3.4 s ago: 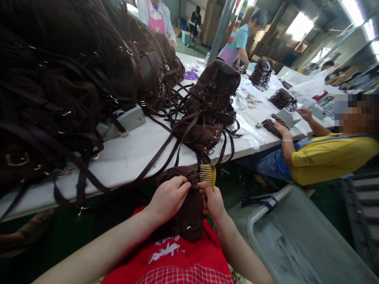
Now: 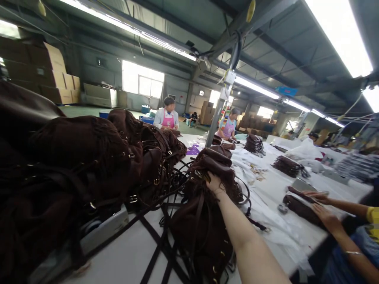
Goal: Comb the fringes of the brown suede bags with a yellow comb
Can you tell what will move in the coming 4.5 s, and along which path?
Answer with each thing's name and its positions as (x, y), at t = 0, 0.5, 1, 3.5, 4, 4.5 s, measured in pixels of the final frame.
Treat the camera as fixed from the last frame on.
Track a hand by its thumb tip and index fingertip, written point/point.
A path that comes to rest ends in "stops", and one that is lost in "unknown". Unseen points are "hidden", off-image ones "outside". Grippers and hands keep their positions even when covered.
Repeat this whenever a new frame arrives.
yellow comb: (201, 175) (203, 180) (180, 222) hidden hidden outside
brown suede fringed bag: (216, 167) (215, 167) (218, 184) stops
right hand: (207, 181)/(208, 173) (207, 181)/(206, 173) (187, 230)/(187, 204) unknown

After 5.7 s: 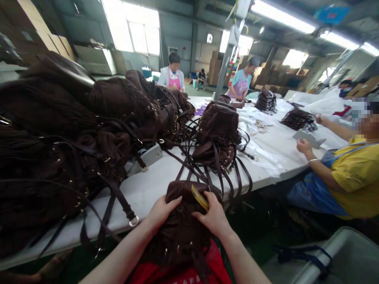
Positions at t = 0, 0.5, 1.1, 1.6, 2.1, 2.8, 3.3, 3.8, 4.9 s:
yellow comb: (200, 198) (203, 204) (207, 213) (216, 208) (207, 239) (193, 249) (207, 239) (246, 242) (203, 250)
brown suede fringed bag: (181, 221) (176, 246) outside (169, 280) outside (166, 282) (172, 278) (166, 277) (167, 271)
left hand: (184, 197)/(183, 197) (154, 210)/(148, 184) (203, 270)/(204, 265) (197, 244)/(200, 248) (206, 264)/(210, 263) (185, 246)/(190, 230) (186, 248)/(191, 223) (170, 245)/(179, 220) (174, 248)/(183, 227)

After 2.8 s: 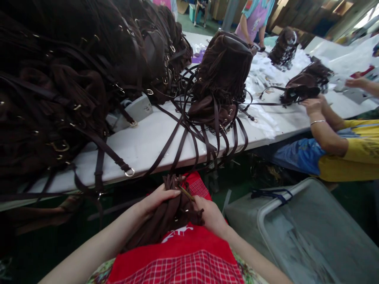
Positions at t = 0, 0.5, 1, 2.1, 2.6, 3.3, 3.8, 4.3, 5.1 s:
yellow comb: (187, 193) (200, 186) (232, 188) (195, 194) (201, 189) (207, 184) (226, 177) (187, 173) (181, 190)
brown suede fringed bag: (163, 217) (167, 215) (162, 215) (164, 209) (162, 212) (158, 217) (160, 179) (164, 190) (145, 226)
left hand: (180, 192)/(184, 181) (181, 194)/(186, 175) (165, 192)/(174, 172) (169, 194)/(178, 178) unknown
right hand: (194, 204)/(193, 207) (205, 192)/(204, 194) (231, 192)/(228, 196) (200, 202)/(198, 205) unknown

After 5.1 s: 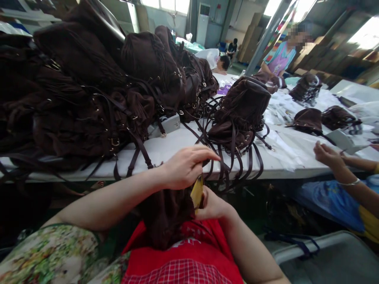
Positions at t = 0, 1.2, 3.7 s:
brown suede fringed bag: (169, 209) (148, 219) hidden
left hand: (201, 166)/(216, 163) (181, 199)/(188, 191) unknown
right hand: (192, 219)/(189, 210) (193, 194)/(196, 177) unknown

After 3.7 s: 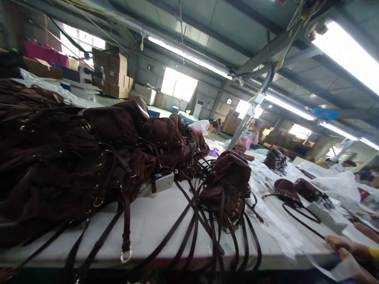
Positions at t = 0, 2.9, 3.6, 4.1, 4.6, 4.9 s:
yellow comb: hidden hidden hidden outside (253, 269) (204, 267)
brown suede fringed bag: (136, 170) (135, 166) (157, 216) (218, 283) outside outside

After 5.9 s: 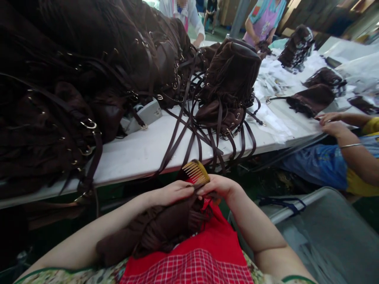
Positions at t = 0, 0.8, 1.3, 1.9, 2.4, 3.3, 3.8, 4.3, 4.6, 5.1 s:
yellow comb: (197, 174) (183, 185) (196, 175) (213, 169) (188, 187) (209, 174) (228, 171) (183, 192) (187, 182) (177, 186)
brown suede fringed bag: (154, 227) (152, 231) (158, 238) (152, 231) hidden hidden (157, 220) (150, 226) (150, 226) (154, 220)
left hand: (198, 200)/(202, 201) (195, 196)/(200, 198) (194, 196)/(196, 209) (193, 194)/(196, 201) unknown
right hand: (200, 195)/(195, 194) (195, 191)/(196, 194) (202, 181)/(204, 185) (216, 177)/(215, 185) (196, 192)/(198, 195) (219, 179)/(216, 183) (217, 188)/(217, 182) (182, 216)/(183, 193) (188, 194)/(188, 188) (182, 205)/(178, 195)

